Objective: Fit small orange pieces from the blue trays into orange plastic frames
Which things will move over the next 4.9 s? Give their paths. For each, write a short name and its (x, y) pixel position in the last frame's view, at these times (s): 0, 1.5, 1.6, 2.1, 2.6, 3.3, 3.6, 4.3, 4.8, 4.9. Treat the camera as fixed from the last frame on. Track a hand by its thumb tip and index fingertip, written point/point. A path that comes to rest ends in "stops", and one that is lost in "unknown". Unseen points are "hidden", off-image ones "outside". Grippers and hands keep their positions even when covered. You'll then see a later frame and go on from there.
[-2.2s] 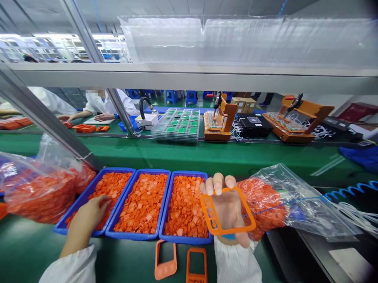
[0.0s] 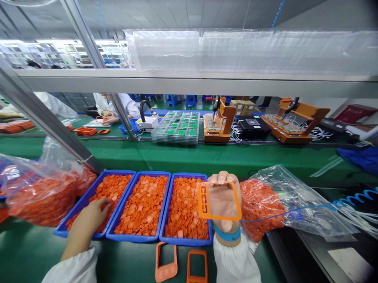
orange plastic frame: (219, 201) (228, 212) (233, 220) (266, 237) (260, 235) (230, 249) (222, 242) (218, 244) (220, 242) (221, 241)
right hand: (215, 225)/(227, 184) (245, 247)/(233, 188) (271, 268)/(238, 194) (303, 272)/(265, 209) (306, 268)/(259, 207) (260, 259)/(236, 251) (251, 250)/(227, 246) (247, 248)/(222, 240) (237, 239)/(218, 227) (251, 266)/(221, 229)

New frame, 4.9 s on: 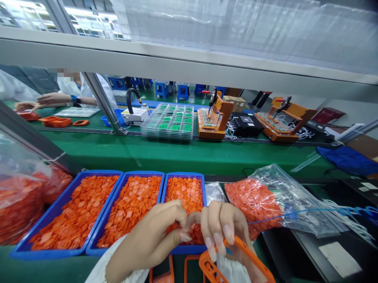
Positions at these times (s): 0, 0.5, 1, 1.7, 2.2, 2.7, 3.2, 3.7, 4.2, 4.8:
orange plastic frame: (235, 266) (234, 225) (216, 220) (216, 218) (211, 220) (206, 224) (201, 228) (205, 229) (236, 221) (237, 223)
small orange button piece: hidden hidden (182, 207) (185, 206) (188, 205) (188, 208) (187, 210) (185, 215) (214, 209) (214, 211)
left hand: (189, 232)/(181, 237) (183, 209)/(186, 208) (185, 210)/(190, 202) (177, 201)/(187, 190) (181, 204)/(188, 206) (191, 209)/(189, 208) (190, 208)/(190, 217) (177, 205)/(184, 205) (149, 206)/(158, 191) (148, 209)/(156, 206)
right hand: outside/(232, 249) (256, 235)/(237, 199) outside/(221, 196) (238, 264)/(218, 195) (227, 276)/(213, 196) outside/(207, 202) outside/(201, 205) outside/(209, 205) (211, 268)/(230, 190) (290, 279)/(237, 194)

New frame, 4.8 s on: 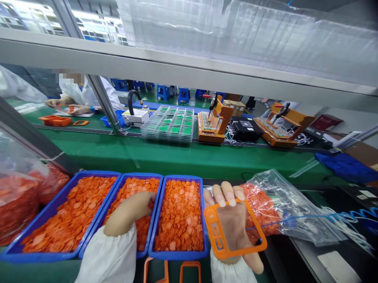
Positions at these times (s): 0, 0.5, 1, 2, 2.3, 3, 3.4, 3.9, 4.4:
orange plastic frame: (234, 229) (232, 228) (217, 224) (196, 224) (198, 223) (196, 224) (200, 227) (221, 222) (223, 222)
small orange button piece: (211, 216) (209, 216) (196, 210) (180, 210) (182, 207) (183, 207) (184, 208) (201, 205) (203, 205)
small orange button piece: hidden hidden hidden hidden (175, 221) (183, 218) (184, 222) (202, 219) (204, 219)
left hand: (145, 212)/(153, 209) (149, 197)/(150, 203) (170, 208)/(176, 208) (170, 214)/(169, 229) (181, 223)/(180, 225) (187, 216)/(193, 203) (181, 200)/(191, 192) (174, 224)/(183, 211) (179, 208)/(182, 211)
right hand: outside/(235, 200) outside/(238, 199) (234, 242)/(221, 198) outside/(201, 201) outside/(201, 200) outside/(202, 202) outside/(207, 204) (221, 229)/(225, 198) (227, 210)/(228, 196)

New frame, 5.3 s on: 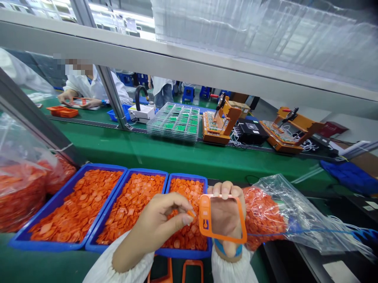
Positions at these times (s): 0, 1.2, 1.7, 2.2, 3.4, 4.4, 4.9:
orange plastic frame: (223, 219) (237, 207) (243, 215) (235, 214) (212, 217) (207, 225) (216, 219)
small orange button piece: (204, 201) (211, 194) (213, 196) (210, 196) (200, 199) (198, 203) (207, 203)
small orange button piece: (205, 213) (211, 204) (213, 206) (210, 206) (199, 210) (197, 214) (208, 215)
small orange button piece: (192, 214) hidden hidden hidden (197, 223) (197, 226) (208, 227)
right hand: (224, 254)/(228, 199) (231, 246)/(235, 192) (237, 235)/(235, 193) (235, 254)/(233, 192) (212, 259)/(222, 197) (202, 278)/(221, 209) (241, 272)/(232, 196)

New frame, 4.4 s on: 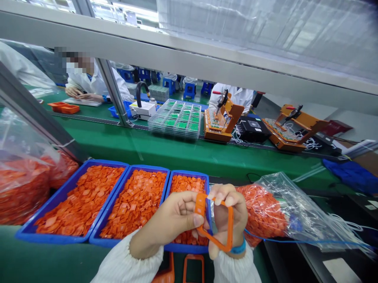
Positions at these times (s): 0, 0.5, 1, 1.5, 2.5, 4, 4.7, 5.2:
orange plastic frame: (214, 222) (224, 216) (230, 220) outside hidden hidden hidden hidden
orange plastic frame: (163, 267) (163, 267) (163, 267) (163, 267) (161, 268) (218, 249) (222, 232) (233, 232)
small orange button piece: (201, 200) (209, 200) (210, 202) hidden hidden hidden hidden hidden
small orange button piece: (200, 211) (210, 211) (211, 215) hidden hidden hidden hidden hidden
small orange button piece: (199, 222) (211, 224) (212, 228) hidden hidden hidden hidden hidden
left hand: (207, 221)/(206, 213) (206, 240)/(210, 200) (208, 242)/(202, 199) (206, 278)/outside outside/(167, 280) (206, 277)/(213, 276) (190, 260)/(199, 257) unknown
right hand: (205, 273)/(223, 206) (244, 268)/(235, 193) (202, 256)/(230, 197) outside/(226, 227) outside/(199, 226) outside/(214, 220) outside/(219, 204) (220, 267)/(223, 202)

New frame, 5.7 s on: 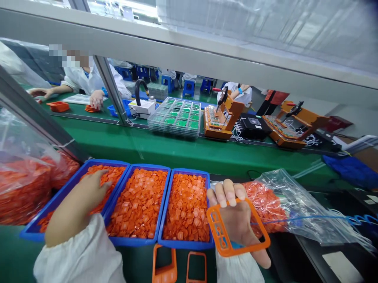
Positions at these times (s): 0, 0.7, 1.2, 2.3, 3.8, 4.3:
orange plastic frame: (238, 227) (244, 227) (235, 228) (231, 225) (216, 221) (209, 224)
right hand: (214, 247)/(225, 194) (286, 278)/(242, 202) outside/(235, 201) outside/(229, 199) outside/(225, 202) (200, 281)/(218, 205)

